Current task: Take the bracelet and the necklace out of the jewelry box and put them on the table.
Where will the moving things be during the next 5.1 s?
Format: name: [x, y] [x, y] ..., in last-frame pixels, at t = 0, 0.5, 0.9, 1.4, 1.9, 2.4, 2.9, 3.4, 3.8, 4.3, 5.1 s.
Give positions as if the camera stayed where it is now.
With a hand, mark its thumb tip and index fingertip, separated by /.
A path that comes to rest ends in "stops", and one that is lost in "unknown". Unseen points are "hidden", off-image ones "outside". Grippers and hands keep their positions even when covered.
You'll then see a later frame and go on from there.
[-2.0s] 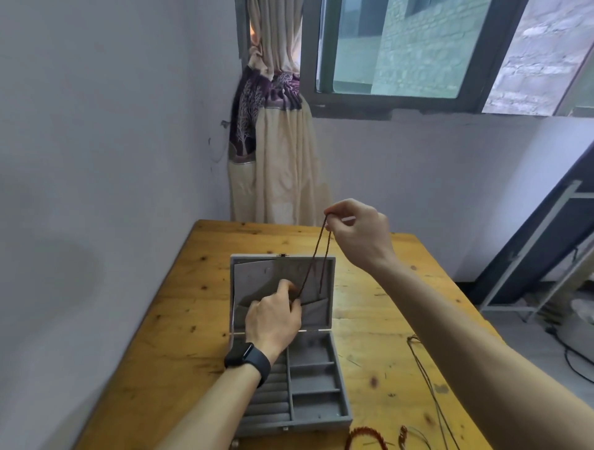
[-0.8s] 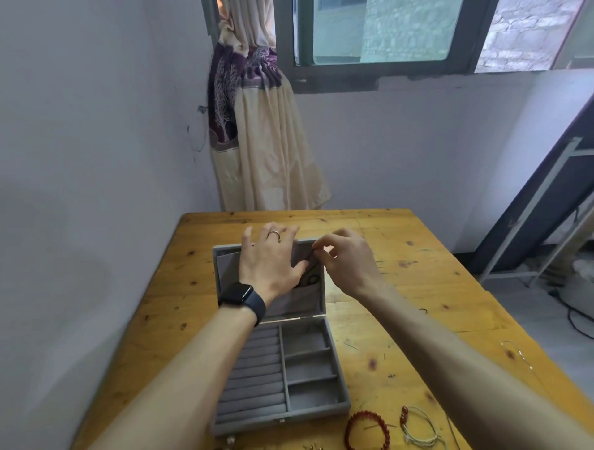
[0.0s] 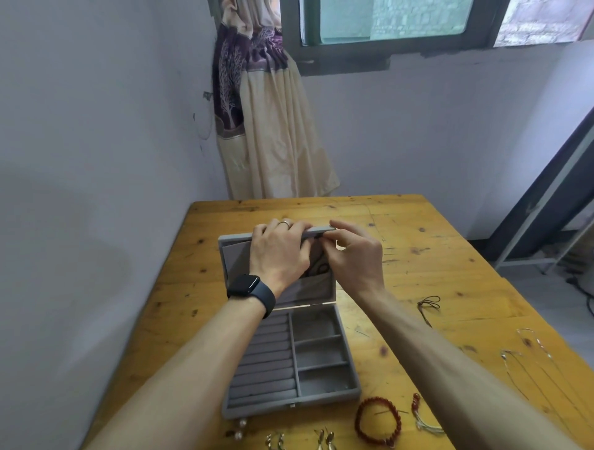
brown cord necklace: [427, 310] [427, 310] [427, 310] [427, 310] [427, 310] [427, 310] [427, 310] [427, 310] [533, 408] [570, 399] [398, 343]
left hand: [308, 234]/[308, 221] [318, 244]/[309, 222] [319, 253]/[307, 224] [316, 269]/[306, 218] [313, 275]/[313, 217] [307, 263]/[316, 220] [344, 257]/[354, 226] [442, 338]/[420, 323] [442, 329]/[434, 325] [429, 310]/[432, 310] [288, 266]/[289, 266]
right hand: [324, 239]/[323, 235] [326, 259]/[327, 252] [318, 266]/[337, 245] [326, 265]/[331, 254] [328, 270]/[331, 256] [335, 275]/[334, 258] [447, 339]/[451, 319] outside outside [582, 386]/[572, 378] [445, 322]/[437, 300]

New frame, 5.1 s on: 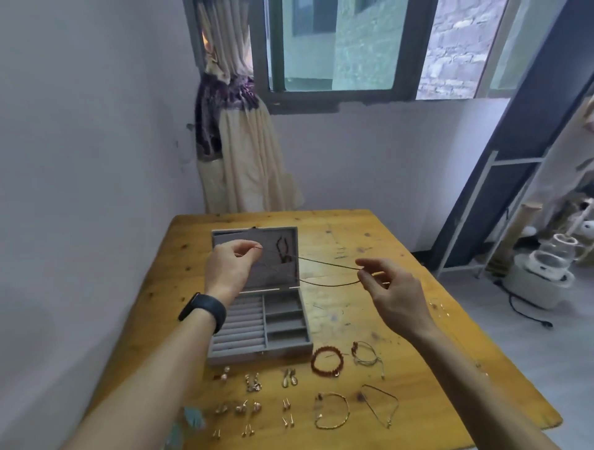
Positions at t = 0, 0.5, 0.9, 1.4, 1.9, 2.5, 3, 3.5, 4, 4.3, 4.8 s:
brown cord necklace: [325, 273] [250, 257] [240, 214] [260, 237] [276, 213] [264, 227] [257, 236] [261, 249] [268, 245] [270, 247] [270, 241]
left hand: [261, 246]/[262, 246] [197, 237]/[199, 240] [200, 178]/[205, 181] [259, 209]/[258, 209] [278, 194]/[276, 194] [249, 206]/[248, 206] [247, 209]/[246, 210] [265, 230]/[265, 230] [270, 228]/[270, 228] [271, 236]/[270, 235] [268, 239]/[265, 238]
right hand: [359, 271]/[355, 259] [300, 273]/[299, 273] [272, 247]/[269, 245] [269, 263]/[270, 264] [264, 220]/[261, 224] [281, 241]/[280, 239] [268, 252]/[272, 258] [265, 265]/[271, 266] [271, 261]/[271, 263] [267, 262]/[270, 262] [274, 240]/[273, 241]

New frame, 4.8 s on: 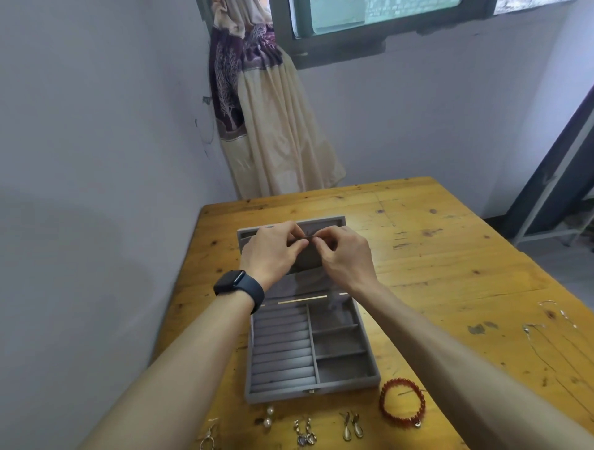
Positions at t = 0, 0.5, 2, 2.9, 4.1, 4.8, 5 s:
thin silver chain necklace: [551, 359] [551, 359] [551, 359] [551, 359] [551, 359] [551, 359] [564, 382]
left hand: [307, 237]/[304, 236] [303, 233]/[299, 237] [299, 279]/[299, 268] [313, 269]/[312, 263] [452, 356]/[450, 342] [559, 424]/[540, 386] [564, 430]/[554, 393]
right hand: [315, 237]/[314, 238] [318, 230]/[322, 233] [312, 252]/[349, 229] [328, 261]/[338, 237] [549, 426]/[548, 396] outside outside

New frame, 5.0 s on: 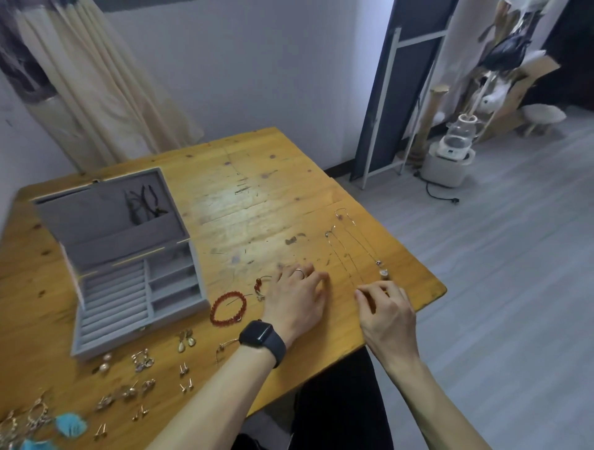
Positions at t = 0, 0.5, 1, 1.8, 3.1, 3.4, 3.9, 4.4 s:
thin silver chain necklace: [343, 259] [349, 270] [355, 291] [229, 251] [103, 198] [103, 201] [114, 197] [111, 198]
left hand: [327, 285]/[327, 266] [357, 299]/[360, 294] [368, 344]/[359, 328] [162, 238]/[173, 245] [63, 172]/[62, 173] [86, 185]/[87, 184] [102, 200]/[96, 200] [97, 193]/[85, 196]
right hand: [359, 295]/[359, 292] [354, 341]/[362, 311] [383, 329]/[381, 322] [271, 262]/[265, 258] [122, 221]/[120, 210] [96, 203]/[95, 195] [118, 195]/[126, 199] [113, 188]/[124, 192]

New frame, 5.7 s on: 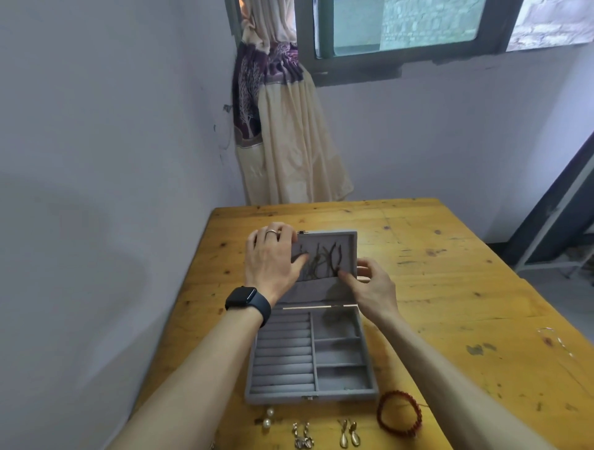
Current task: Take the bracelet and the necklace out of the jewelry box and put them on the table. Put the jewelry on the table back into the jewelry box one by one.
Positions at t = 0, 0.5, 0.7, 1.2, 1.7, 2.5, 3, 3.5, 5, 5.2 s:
red bead bracelet: [399, 414] [399, 414] [399, 414] [402, 409] [409, 403] [297, 350] [287, 347] [292, 349] [329, 325] [328, 325]
pale cord bracelet with red beads: [452, 408] [452, 408] [452, 408] [451, 409] [455, 408] [357, 350] [331, 321] [334, 325] stops
left hand: [305, 254]/[291, 241] [334, 304]/[332, 280] [371, 367]/[372, 341] [424, 435]/[421, 404] [417, 417]/[415, 406] [284, 349]/[289, 342] [272, 343]/[276, 337] [279, 343]/[283, 337] [311, 355]/[301, 325] [311, 355]/[301, 325]
right hand: [340, 270]/[348, 262] [422, 319]/[424, 302] [472, 391]/[470, 374] [464, 430]/[458, 414] [464, 419]/[463, 419] [361, 334]/[358, 339] [337, 311]/[338, 311] [346, 319]/[349, 324] [343, 319]/[346, 318] [340, 320]/[344, 318]

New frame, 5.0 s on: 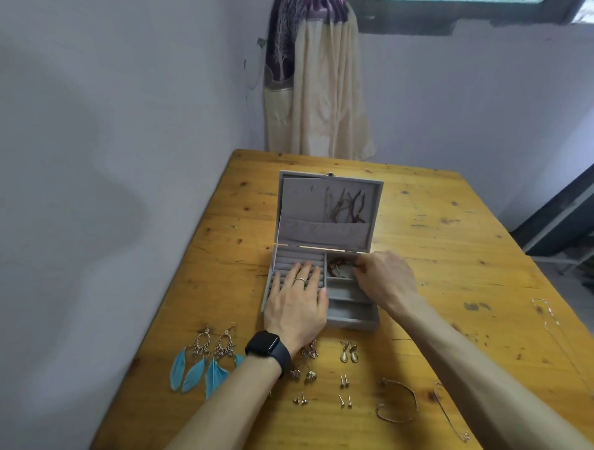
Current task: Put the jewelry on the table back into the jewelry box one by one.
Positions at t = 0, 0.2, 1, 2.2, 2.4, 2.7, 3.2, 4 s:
thin gold bracelet: [397, 401] [397, 401] [397, 401] [395, 422] [386, 368] [353, 296] [350, 278] [348, 294]
left hand: [325, 286]/[317, 262] [325, 286]/[317, 261] [353, 305]/[348, 276] [343, 311]/[338, 285] [331, 309]/[330, 290] [335, 307]/[331, 280] [334, 273]/[332, 276] [338, 284]/[334, 281]
right hand: [356, 262]/[358, 263] [353, 263]/[356, 263] [444, 395]/[441, 384] [409, 428]/[410, 421] [395, 362]/[395, 359] [373, 285]/[371, 288] [366, 270]/[366, 275] [365, 295]/[365, 294]

